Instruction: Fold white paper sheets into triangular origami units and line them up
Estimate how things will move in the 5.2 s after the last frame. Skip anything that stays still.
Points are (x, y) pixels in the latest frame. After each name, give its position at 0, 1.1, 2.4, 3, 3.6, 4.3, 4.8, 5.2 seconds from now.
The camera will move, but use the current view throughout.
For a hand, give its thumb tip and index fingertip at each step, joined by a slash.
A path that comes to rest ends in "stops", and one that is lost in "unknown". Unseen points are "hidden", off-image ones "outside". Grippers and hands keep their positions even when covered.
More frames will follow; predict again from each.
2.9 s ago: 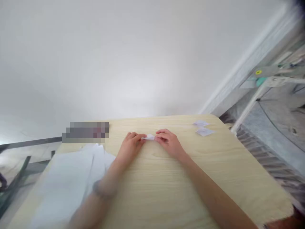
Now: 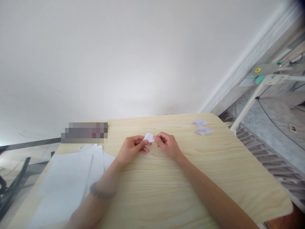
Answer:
folded white paper origami piece: (149, 138) (149, 139) (150, 139) (150, 136) (150, 136) (152, 146) (153, 142) (152, 138)
left hand: (149, 141)/(151, 140) (148, 140)/(151, 139) (149, 143)/(153, 142) (150, 143)/(151, 141) (149, 142)/(151, 144) (150, 147)/(152, 154) (150, 145)/(151, 150) (149, 142)/(152, 141)
right hand: (155, 138)/(157, 144) (155, 140)/(157, 147) (153, 141)/(154, 138) (154, 140)/(154, 142) (154, 141)/(155, 145) (156, 139)/(160, 148) (157, 136)/(158, 145) (154, 141)/(153, 137)

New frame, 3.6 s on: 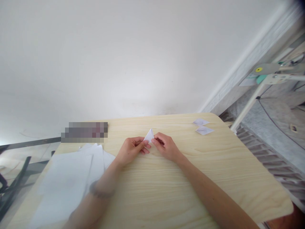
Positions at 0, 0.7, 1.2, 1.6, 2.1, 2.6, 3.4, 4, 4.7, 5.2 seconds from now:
folded white paper origami piece: (150, 135) (153, 145) (153, 141) (152, 137) (151, 139) (149, 138) (150, 140) (152, 141) (149, 144) (148, 143)
left hand: (149, 142)/(151, 144) (150, 147)/(152, 154) (150, 145)/(151, 150) (149, 142)/(152, 140) (150, 143)/(151, 138) (147, 139)/(148, 141) (149, 143)/(150, 140) (149, 144)/(151, 138) (150, 141)/(152, 142) (148, 141)/(150, 139)
right hand: (154, 141)/(155, 145) (156, 138)/(160, 147) (157, 136)/(158, 144) (154, 140)/(153, 137) (153, 144)/(149, 134) (153, 143)/(149, 140) (154, 143)/(150, 142) (155, 144)/(151, 144) (152, 144)/(152, 144) (153, 143)/(152, 141)

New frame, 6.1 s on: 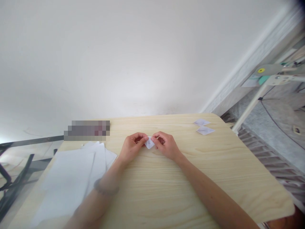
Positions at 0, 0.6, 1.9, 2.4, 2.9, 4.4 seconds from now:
folded white paper origami piece: (150, 143) (150, 141) (150, 137) (150, 136) (149, 140) (152, 145)
left hand: (148, 138)/(148, 140) (152, 145)/(152, 145) (147, 137)/(150, 137) (146, 136)/(148, 139) (148, 137)/(148, 138) (151, 141)/(151, 141)
right hand: (153, 140)/(153, 141) (154, 138)/(153, 141) (156, 137)/(155, 137) (152, 143)/(152, 147) (151, 146)/(156, 150) (154, 140)/(152, 140)

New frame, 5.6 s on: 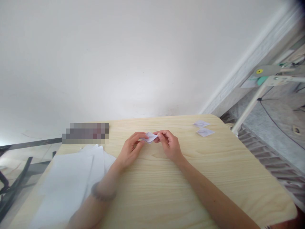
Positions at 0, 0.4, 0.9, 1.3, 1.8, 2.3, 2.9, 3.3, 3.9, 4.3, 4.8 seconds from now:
left hand: (145, 141)/(149, 138) (146, 143)/(148, 141) (147, 143)/(149, 143) (148, 144)/(147, 141) (148, 142)/(145, 136) (149, 147)/(152, 145) (147, 144)/(149, 141) (147, 144)/(149, 143) (147, 143)/(148, 140) (144, 140)/(145, 140) (148, 143)/(147, 142)
right hand: (160, 135)/(157, 135) (160, 136)/(156, 135) (152, 146)/(153, 140) (153, 142)/(156, 138) (153, 141)/(155, 136) (156, 138)/(157, 135) (152, 144)/(151, 141) (154, 144)/(150, 144) (154, 141)/(153, 141) (155, 140)/(154, 141) (153, 143)/(154, 142)

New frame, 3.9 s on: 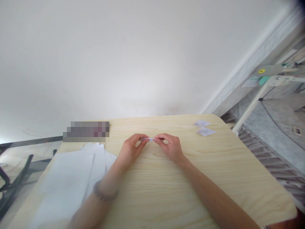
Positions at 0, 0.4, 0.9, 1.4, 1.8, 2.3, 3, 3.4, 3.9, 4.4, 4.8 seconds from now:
left hand: (148, 142)/(148, 138) (145, 139)/(146, 139) (148, 142)/(148, 141) (145, 139)/(146, 138) (144, 137)/(146, 135) (144, 137)/(146, 134) (149, 142)/(149, 141) (146, 140)/(147, 138) (145, 138)/(148, 138) (147, 142)/(148, 143) (145, 140)/(147, 139)
right hand: (155, 140)/(154, 140) (156, 139)/(154, 140) (154, 142)/(154, 141) (156, 139)/(154, 139) (159, 135)/(157, 135) (161, 136)/(157, 133) (154, 142)/(152, 142) (159, 138)/(155, 135) (161, 135)/(159, 135) (155, 141)/(155, 141) (157, 138)/(154, 138)

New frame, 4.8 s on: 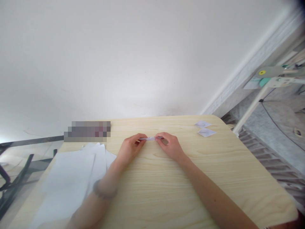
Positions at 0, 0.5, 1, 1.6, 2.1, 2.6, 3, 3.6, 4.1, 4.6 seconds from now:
folded white paper origami piece: (151, 139) (152, 140) (151, 141) (152, 144) (153, 145) (152, 145) (153, 141) (152, 137) (151, 141) (151, 142)
left hand: (146, 140)/(147, 139) (145, 142)/(150, 141) (145, 144)/(150, 146) (149, 146)/(151, 144) (151, 148)/(154, 144) (150, 147)/(153, 143) (149, 144)/(148, 143) (143, 141)/(146, 138) stops
right hand: (158, 139)/(155, 138) (159, 140)/(155, 138) (157, 141)/(154, 141) (157, 146)/(152, 142) (155, 147)/(153, 144) (154, 148)/(153, 144) (155, 147)/(155, 141) (164, 138)/(159, 138) (159, 141)/(154, 140) (158, 141)/(154, 139)

